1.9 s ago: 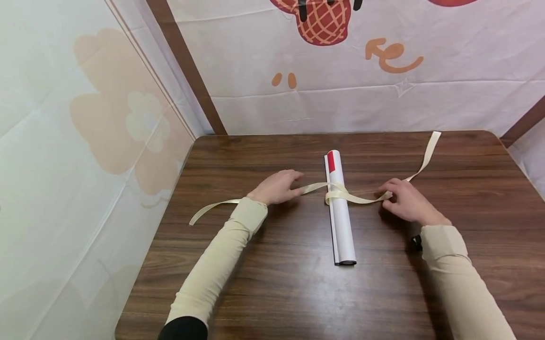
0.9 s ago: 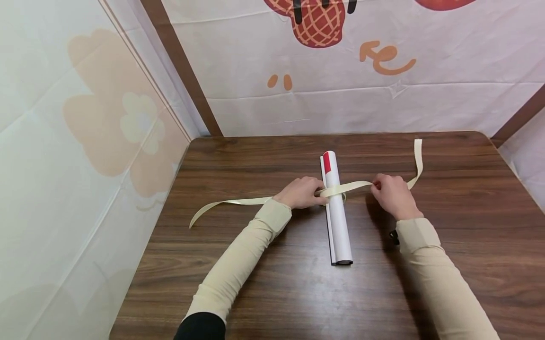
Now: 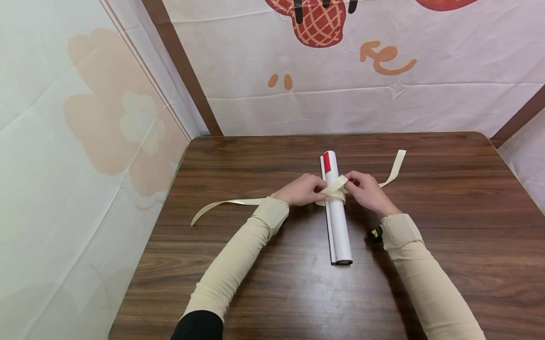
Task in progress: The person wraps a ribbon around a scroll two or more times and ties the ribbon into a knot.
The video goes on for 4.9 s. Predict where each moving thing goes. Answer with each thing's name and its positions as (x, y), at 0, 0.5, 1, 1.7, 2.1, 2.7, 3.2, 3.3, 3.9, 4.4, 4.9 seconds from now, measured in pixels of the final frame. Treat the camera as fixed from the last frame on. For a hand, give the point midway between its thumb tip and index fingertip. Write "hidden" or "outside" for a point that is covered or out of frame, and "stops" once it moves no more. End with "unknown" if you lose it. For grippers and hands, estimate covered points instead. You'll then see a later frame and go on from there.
left hand: (313, 198) (318, 196) (318, 195) (317, 195) (305, 199) (295, 196) (277, 194) (274, 194) (265, 194) (254, 192) (243, 188)
right hand: (330, 182) (327, 188) (329, 192) (332, 197) (345, 190) (373, 185) (410, 184) (412, 187) (405, 174) (412, 180) (419, 167)

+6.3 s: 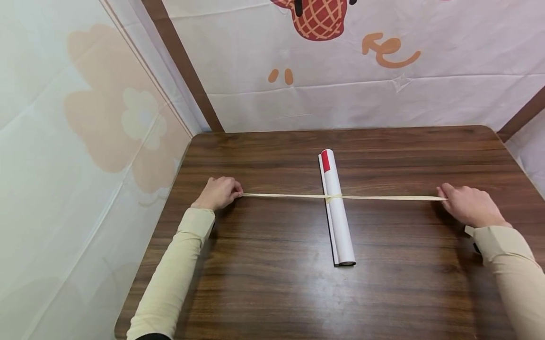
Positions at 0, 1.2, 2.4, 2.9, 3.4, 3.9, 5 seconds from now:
left hand: (230, 195) (252, 191) (298, 201) (292, 211) (307, 202) (314, 193) (315, 182)
right hand: (431, 194) (426, 188) (356, 204) (356, 206) (356, 205) (357, 204) (357, 200)

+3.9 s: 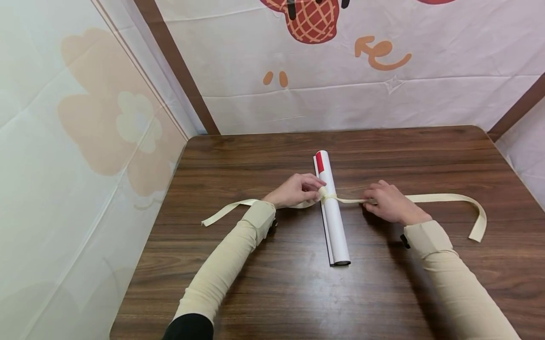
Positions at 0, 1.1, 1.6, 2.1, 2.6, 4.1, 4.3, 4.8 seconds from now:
left hand: (310, 193) (311, 183) (312, 189) (311, 190) (311, 192) (315, 193) (312, 192) (296, 189)
right hand: (353, 203) (352, 200) (356, 192) (350, 185) (335, 186) (316, 190) (319, 191) (322, 192)

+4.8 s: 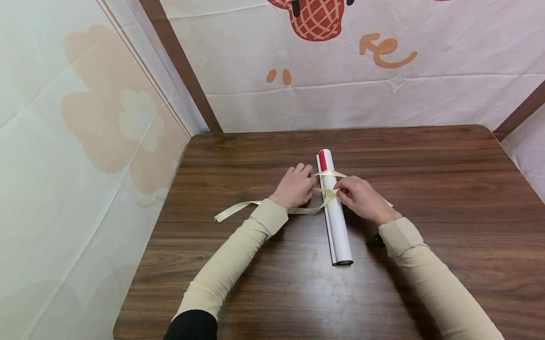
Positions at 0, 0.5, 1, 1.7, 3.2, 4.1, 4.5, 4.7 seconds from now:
left hand: (299, 187) (265, 186) (242, 196) (251, 219) (315, 269) (356, 263) (367, 269) (369, 276)

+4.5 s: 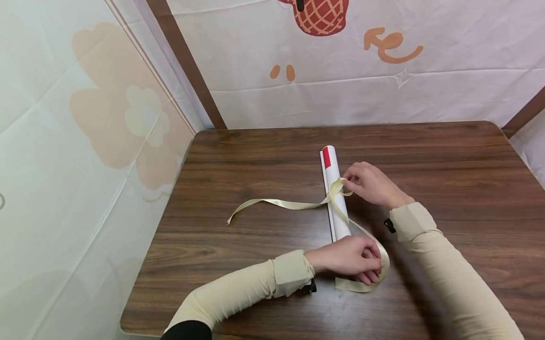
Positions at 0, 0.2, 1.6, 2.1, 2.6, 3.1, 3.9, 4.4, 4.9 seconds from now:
left hand: (370, 265) (372, 272) (325, 185) stops
right hand: (331, 182) (332, 183) (328, 185) (330, 181) (331, 196) (331, 207) (334, 192) (334, 189) (331, 188)

